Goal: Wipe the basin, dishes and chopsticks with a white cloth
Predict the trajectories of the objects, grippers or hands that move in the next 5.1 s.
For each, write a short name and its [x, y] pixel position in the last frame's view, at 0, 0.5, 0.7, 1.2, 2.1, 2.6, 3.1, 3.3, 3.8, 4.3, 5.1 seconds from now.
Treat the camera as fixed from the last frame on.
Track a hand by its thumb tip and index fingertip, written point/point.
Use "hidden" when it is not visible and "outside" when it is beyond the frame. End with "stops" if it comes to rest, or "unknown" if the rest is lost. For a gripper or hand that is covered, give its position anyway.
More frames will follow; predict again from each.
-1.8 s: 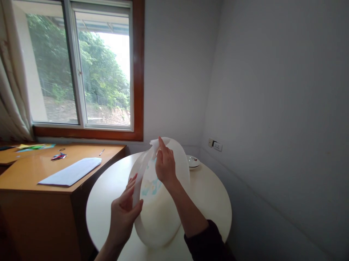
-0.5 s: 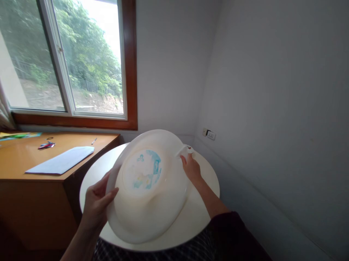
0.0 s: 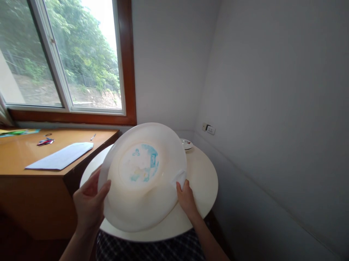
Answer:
translucent white plastic basin: [143, 177] [141, 180] [142, 179] [138, 175] [139, 166] [133, 160] [132, 162] [132, 163] [132, 162] [133, 164] [130, 168]
white cloth: [179, 178] [179, 173] [178, 174] [172, 182] [191, 185] [194, 152] [123, 136] [116, 144] [119, 139] [117, 156] [113, 150]
left hand: [113, 177]/[104, 165] [106, 176]/[101, 170] [107, 175]/[102, 170] [102, 173]/[91, 173] [126, 172]/[115, 182] [101, 157]/[98, 176] [102, 156]/[101, 177] [102, 156]/[101, 177] [102, 157]/[101, 177] [93, 159]/[100, 180] [107, 160]/[100, 179]
right hand: [179, 182]/[179, 182] [179, 176]/[187, 163] [178, 177]/[187, 166] [175, 182]/[172, 191] [193, 182]/[190, 179] [193, 149]/[195, 139] [132, 140]/[116, 134] [128, 148]/[113, 146] [117, 132]/[111, 139] [123, 143]/[108, 152] [114, 134]/[111, 139]

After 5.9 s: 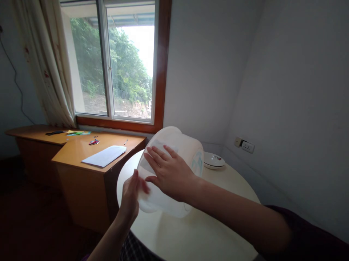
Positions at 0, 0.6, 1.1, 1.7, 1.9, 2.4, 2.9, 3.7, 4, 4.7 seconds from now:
translucent white plastic basin: [170, 171] [168, 175] [164, 173] [150, 153] [147, 145] [154, 138] [157, 146] [155, 153] [161, 157] [156, 164]
white cloth: [161, 154] [172, 133] [189, 138] [176, 151] [170, 157] [149, 178] [150, 183] [150, 177] [155, 177] [162, 150]
left hand: [137, 169]/[144, 188] [129, 171]/[137, 189] [123, 171]/[129, 186] [111, 170]/[123, 177] [115, 172]/[134, 179] [124, 174]/[139, 175] [134, 190]/[142, 178] [143, 169]/[136, 181] [148, 173]/[142, 182] [122, 177]/[135, 189]
right hand: [144, 178]/[144, 155] [164, 136]/[161, 132] [192, 137]/[181, 143] [185, 154]/[173, 151] [173, 158]/[162, 154] [174, 171]/[143, 167] [176, 170]/[140, 174] [163, 187]/[147, 197] [140, 209]/[134, 184] [160, 161]/[152, 146]

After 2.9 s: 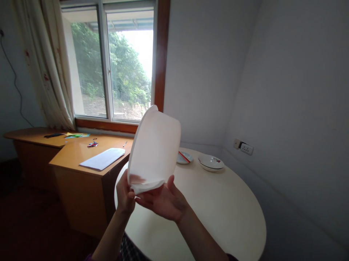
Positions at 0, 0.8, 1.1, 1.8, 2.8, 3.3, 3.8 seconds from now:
translucent white plastic basin: [154, 149] [153, 156] [159, 160] [154, 167] [149, 164] [146, 169] [155, 178]
white cloth: [147, 187] [148, 181] [153, 180] [160, 153] [200, 180] [161, 169] [217, 145]
left hand: [131, 194]/[140, 181] [141, 173]/[134, 184] [146, 176]/[140, 185] [119, 180]/[133, 193] [104, 189]/[115, 183] [108, 194]/[126, 199] [118, 191]/[125, 190]
right hand: [173, 173]/[137, 178] [160, 191]/[144, 201] [137, 214]/[130, 188] [158, 164]/[149, 149] [193, 188]/[201, 175] [163, 183]/[164, 159] [220, 141]/[212, 138]

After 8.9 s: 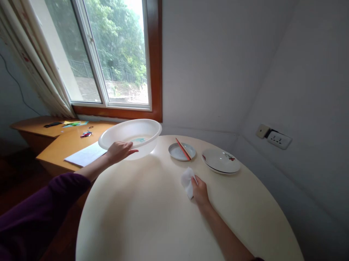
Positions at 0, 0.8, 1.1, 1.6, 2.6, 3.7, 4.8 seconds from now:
translucent white plastic basin: [131, 138] [140, 140] stops
white cloth: [188, 182] [188, 180] [188, 180] [188, 180] [187, 181] [155, 169] [149, 171]
left hand: [138, 151]/[128, 151] [147, 151]/[140, 150] [146, 150]/[146, 145] [146, 152]/[151, 144] [169, 166]/[166, 169] [153, 160]/[161, 163] [155, 160]/[151, 166]
right hand: [190, 176]/[187, 178] [191, 175]/[188, 179] [191, 175]/[188, 178] [191, 174]/[188, 178] [191, 176]/[188, 180] [149, 183]/[151, 171] [150, 183]/[144, 175]

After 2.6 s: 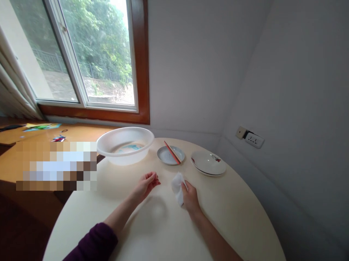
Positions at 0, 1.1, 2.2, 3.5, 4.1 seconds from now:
white cloth: [178, 188] [143, 178] [136, 181] [137, 182] [140, 185]
left hand: [158, 174]/[155, 177] [141, 167]/[149, 170] [143, 167]/[139, 175] [143, 170]/[139, 176] [143, 170]/[138, 174]
right hand: [181, 182]/[178, 186] [136, 194]/[138, 180] [137, 195]/[130, 187] [141, 194]/[135, 185] [156, 168]/[159, 154]

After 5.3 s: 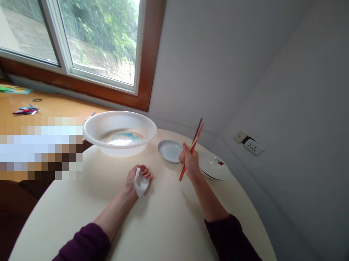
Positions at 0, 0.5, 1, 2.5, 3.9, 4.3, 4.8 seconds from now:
bunch of red and wooden chopsticks: [191, 150] [189, 164] [190, 165] [189, 166] [179, 173] [178, 176] [178, 176]
right hand: [183, 141]/[186, 154] [181, 157]/[185, 170] [181, 159]/[183, 172] [184, 160]/[181, 163] [173, 166]/[172, 168] [172, 168]/[173, 169] [172, 169]/[172, 169]

